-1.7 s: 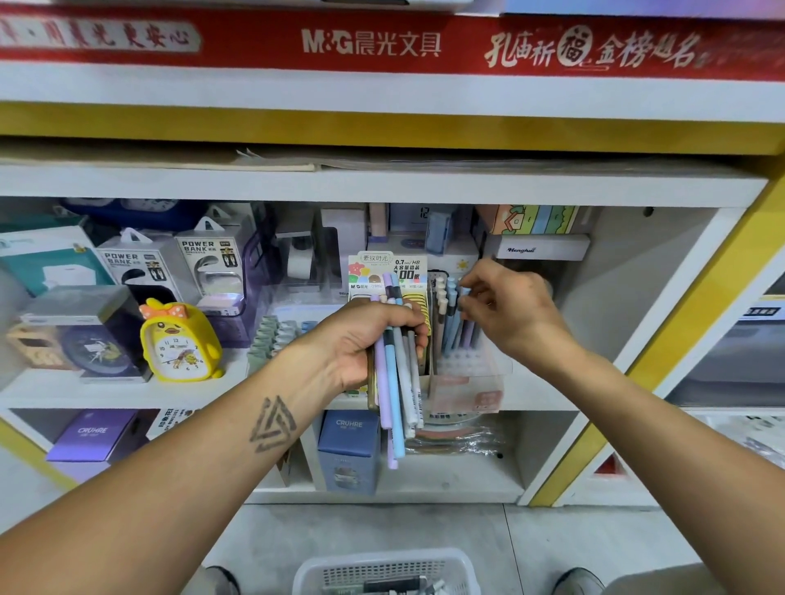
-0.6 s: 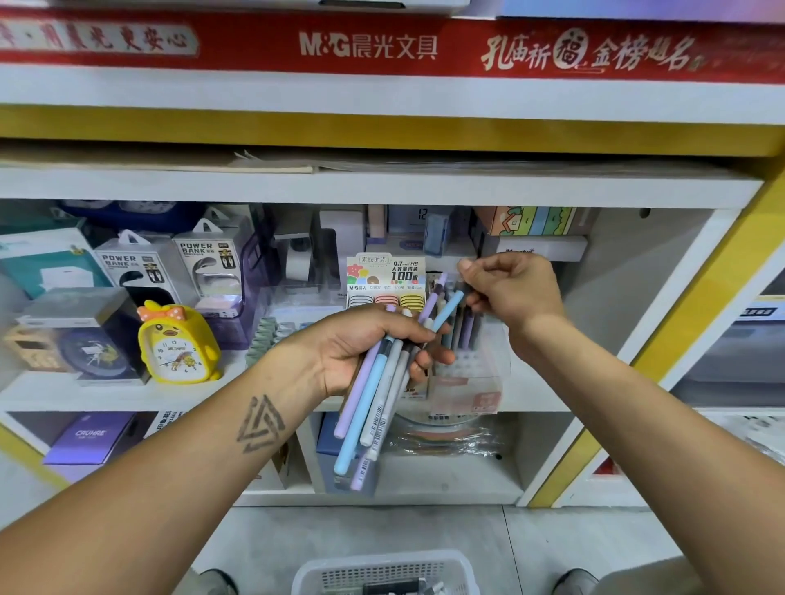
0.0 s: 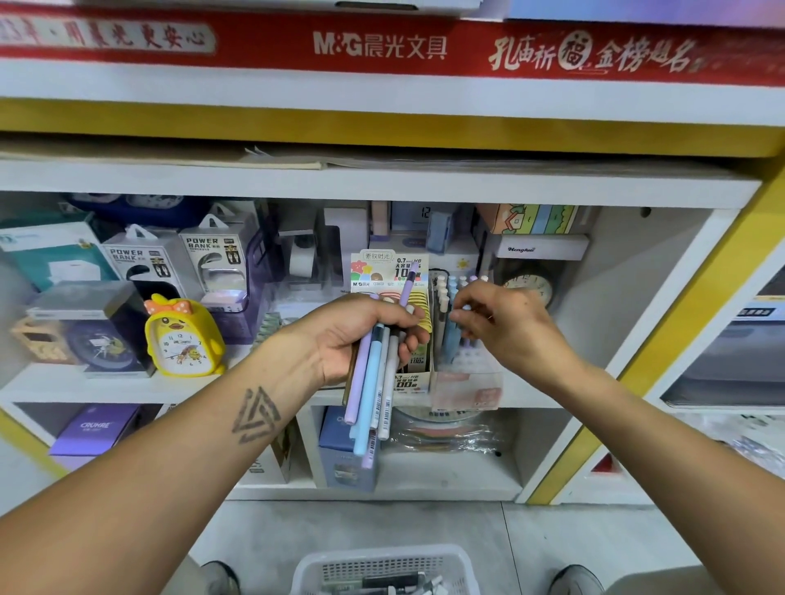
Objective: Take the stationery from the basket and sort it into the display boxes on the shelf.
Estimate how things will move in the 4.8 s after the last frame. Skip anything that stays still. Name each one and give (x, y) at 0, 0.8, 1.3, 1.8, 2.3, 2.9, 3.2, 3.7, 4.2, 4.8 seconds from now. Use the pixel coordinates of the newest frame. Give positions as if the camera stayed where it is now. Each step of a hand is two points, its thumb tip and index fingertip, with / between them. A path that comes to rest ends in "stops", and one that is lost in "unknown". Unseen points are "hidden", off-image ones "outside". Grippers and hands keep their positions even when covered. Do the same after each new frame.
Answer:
bunch of pastel pens: (372, 383) (379, 404) (389, 379) (392, 358) (376, 334) (374, 327) (400, 353) (401, 362) (388, 361) (395, 364)
lilac pen: (404, 301) (462, 307) (479, 322) (476, 327) hidden hidden hidden hidden hidden hidden
grey pen: hidden hidden hidden hidden hidden hidden (420, 345) (436, 343) (460, 326) (470, 328)
left hand: (417, 330)/(424, 321) (449, 353)/(468, 347) (425, 329)/(434, 319) (410, 306)/(412, 295) (379, 279)/(378, 268) (389, 286)/(387, 287) (433, 318)/(440, 317) (436, 330)/(450, 327) (415, 322)/(420, 324) (424, 326)/(430, 327)
right hand: (452, 314)/(458, 307) (487, 273)/(484, 268) (488, 290)/(495, 292) (485, 299)/(486, 306) (358, 358)/(360, 363) (386, 314)/(402, 345) (415, 280)/(417, 307) (449, 286)/(445, 286) (466, 295)/(470, 293) (476, 296)/(475, 300)

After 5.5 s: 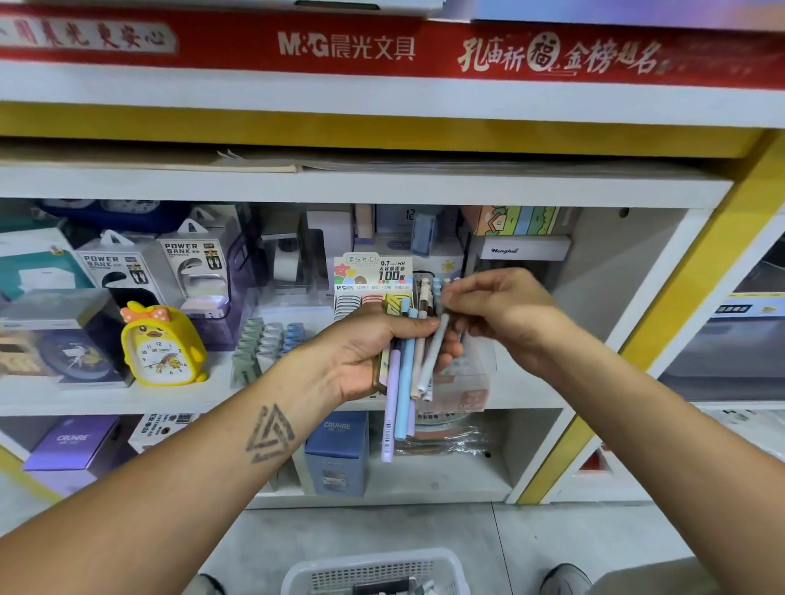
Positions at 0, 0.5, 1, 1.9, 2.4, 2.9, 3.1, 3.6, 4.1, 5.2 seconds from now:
bunch of pastel pens: (404, 378) (402, 372) (401, 376) (394, 379) (381, 381) (395, 372) (400, 370) (390, 370) (377, 367) (376, 369)
grey pen: (434, 347) (485, 303) (473, 324) hidden hidden hidden hidden hidden hidden hidden
grey pen: hidden (422, 354) (421, 358) (451, 323) (459, 325) (455, 337) (451, 340) hidden hidden hidden
light blue pen: hidden (401, 375) (400, 376) (395, 377) (384, 377) (405, 362) (412, 360) (443, 335) (441, 337) hidden
beige pen: hidden hidden hidden hidden hidden hidden hidden (405, 352) (390, 349) (436, 327)
yellow pencil lead case: hidden hidden hidden hidden hidden hidden (375, 348) (370, 350) (355, 344) (357, 340)
left hand: (439, 336)/(454, 338) (430, 340)/(437, 338) (430, 341)/(440, 339) (429, 335)/(441, 336) (420, 327)/(414, 338) (414, 339)/(426, 334) (419, 339)/(435, 333) (412, 337)/(415, 325) (399, 331)/(408, 327) (393, 327)/(395, 322)
right hand: (452, 296)/(451, 293) (509, 262)/(520, 254) (481, 303)/(487, 301) (476, 277)/(477, 271) (470, 297)/(471, 289) (458, 314)/(461, 312) (452, 313)/(453, 319) (470, 272)/(468, 276) (445, 313)/(453, 305) (445, 300)/(448, 287)

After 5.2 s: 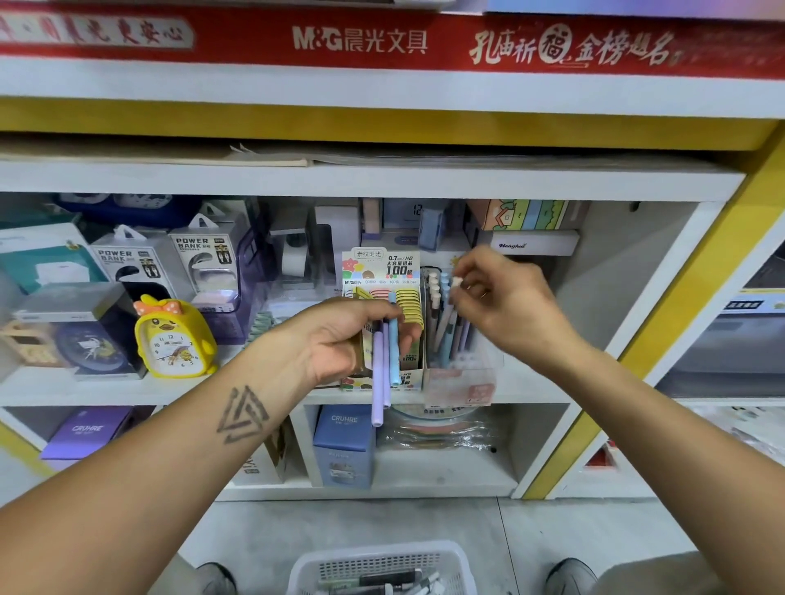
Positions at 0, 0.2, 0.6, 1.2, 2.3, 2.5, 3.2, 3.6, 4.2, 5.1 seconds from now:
beige pen: (444, 321) (437, 330) (430, 337) hidden hidden hidden hidden hidden hidden hidden
light blue pen: (394, 343) (398, 343) (401, 340) (467, 324) hidden hidden hidden hidden hidden hidden
lilac pen: hidden hidden (390, 356) (396, 345) (457, 326) (479, 315) (472, 331) hidden hidden hidden
lilac pen: (378, 374) (387, 371) (378, 379) (387, 373) (406, 386) (395, 374) (418, 355) (426, 354) (472, 331) hidden
yellow pencil lead case: (365, 334) (369, 332) (367, 332) (371, 327) (385, 331) (384, 330) (386, 324) (397, 326) (395, 329) (408, 303)
left hand: (401, 321)/(403, 316) (395, 335)/(407, 319) (407, 333)/(423, 320) (408, 321)/(414, 311) (423, 318)/(429, 317) (414, 313)/(424, 314) (424, 316)/(429, 302) (440, 318)/(448, 301) (429, 301)/(432, 313) (385, 282)/(394, 290)
right hand: (453, 294)/(456, 281) (442, 309)/(443, 297) (435, 303)/(430, 297) (478, 278)/(484, 273) (477, 263)/(475, 265) (498, 268)/(496, 269) (471, 305)/(472, 307) (449, 289)/(441, 291) (481, 297)/(475, 301) (426, 280)/(426, 273)

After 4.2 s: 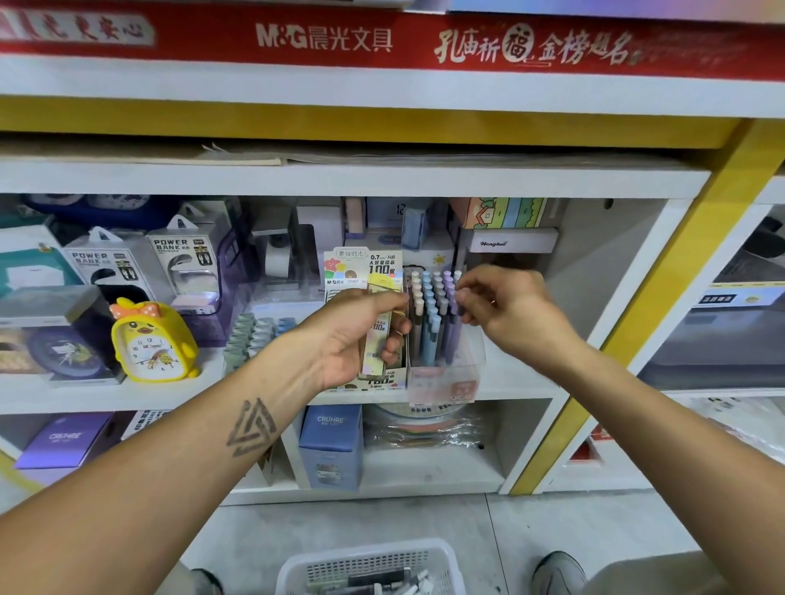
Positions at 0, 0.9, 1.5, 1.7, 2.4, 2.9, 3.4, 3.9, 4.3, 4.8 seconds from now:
yellow pencil lead case: (378, 328) (390, 302) (397, 344) stops
bunch of grey and white pens: hidden hidden hidden hidden outside outside outside outside outside (335, 560)
left hand: (410, 299)/(413, 311) (365, 281)/(375, 288) (342, 348)/(372, 300) (337, 346)/(367, 307) outside outside outside outside outside (356, 570)/(353, 572)
right hand: (461, 295)/(455, 298) (406, 278)/(405, 271) (408, 323)/(399, 325) (407, 316)/(388, 312) outside outside outside/(410, 580) outside (418, 592)/outside (409, 489)/(413, 494)

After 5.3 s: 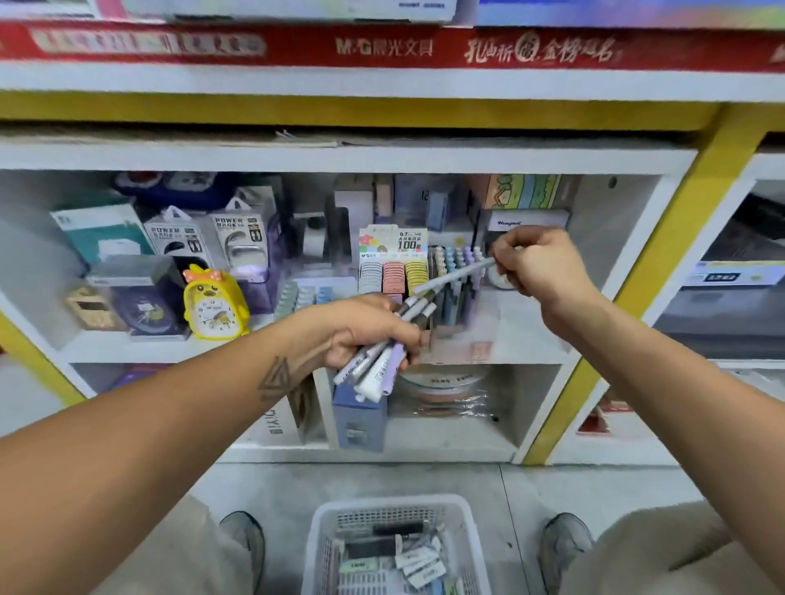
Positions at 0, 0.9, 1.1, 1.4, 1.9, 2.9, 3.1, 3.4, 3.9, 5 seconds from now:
bunch of grey and white pens: (383, 346) (419, 293) (417, 294) (414, 285) (403, 282) (395, 274) (405, 278) (413, 279) (410, 281) (382, 262)
grey pen: (454, 275) (489, 290) (485, 297) (481, 297) hidden hidden hidden hidden hidden hidden
lilac pen: (392, 366) (435, 298) (436, 300) (434, 294) (429, 292) (480, 266) (492, 259) (487, 270) (476, 298) hidden
white pencil lead case: (373, 378) (431, 313) (433, 315) (432, 310) (428, 310) (411, 287) (420, 291) (427, 297) (424, 299) (442, 278)
left hand: (415, 353)/(416, 342) (438, 290)/(443, 283) (439, 290)/(444, 281) (436, 284)/(437, 275) (429, 267)/(419, 268) (432, 240)/(409, 248) (443, 248)/(428, 254) (449, 250)/(431, 256) (445, 254)/(430, 259) (399, 244)/(399, 249)
right hand: (497, 251)/(493, 261) (500, 266)/(494, 265) (492, 273)/(482, 270) (490, 272)/(491, 276) (412, 276)/(428, 273) (474, 268)/(506, 207) (480, 271)/(499, 210) (487, 253)/(501, 231) (476, 288)/(488, 272) (443, 275)/(444, 256)

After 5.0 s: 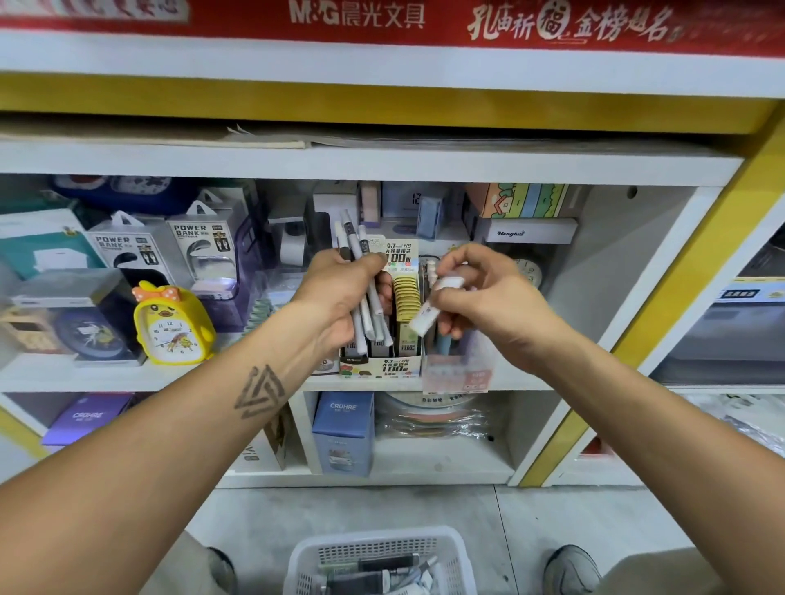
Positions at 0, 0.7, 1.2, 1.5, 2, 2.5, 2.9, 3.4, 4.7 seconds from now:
bunch of grey and white pens: (363, 288) (261, 302) (195, 313) (175, 318) (174, 324) (184, 324) (207, 309) (285, 274) (338, 290)
white pencil lead case: (434, 305) (356, 294) (286, 322) (280, 275) (278, 303) (282, 309) hidden hidden hidden
white pencil lead case: hidden hidden hidden hidden hidden hidden hidden (303, 293) (406, 272)
left hand: (385, 263)/(384, 269) (292, 275)/(288, 277) (228, 291)/(225, 293) (211, 294)/(205, 298) (208, 301)/(202, 306) (214, 302)/(210, 304) (224, 276)/(229, 276) (310, 240)/(312, 245) (380, 284)/(375, 274)
right hand: (435, 302)/(436, 280) (369, 276)/(362, 271) (301, 302)/(294, 293) (293, 266)/(287, 256) (288, 290)/(285, 291) (294, 297)/(284, 298) (234, 293)/(241, 305) (321, 299)/(318, 291) (430, 281)/(423, 258)

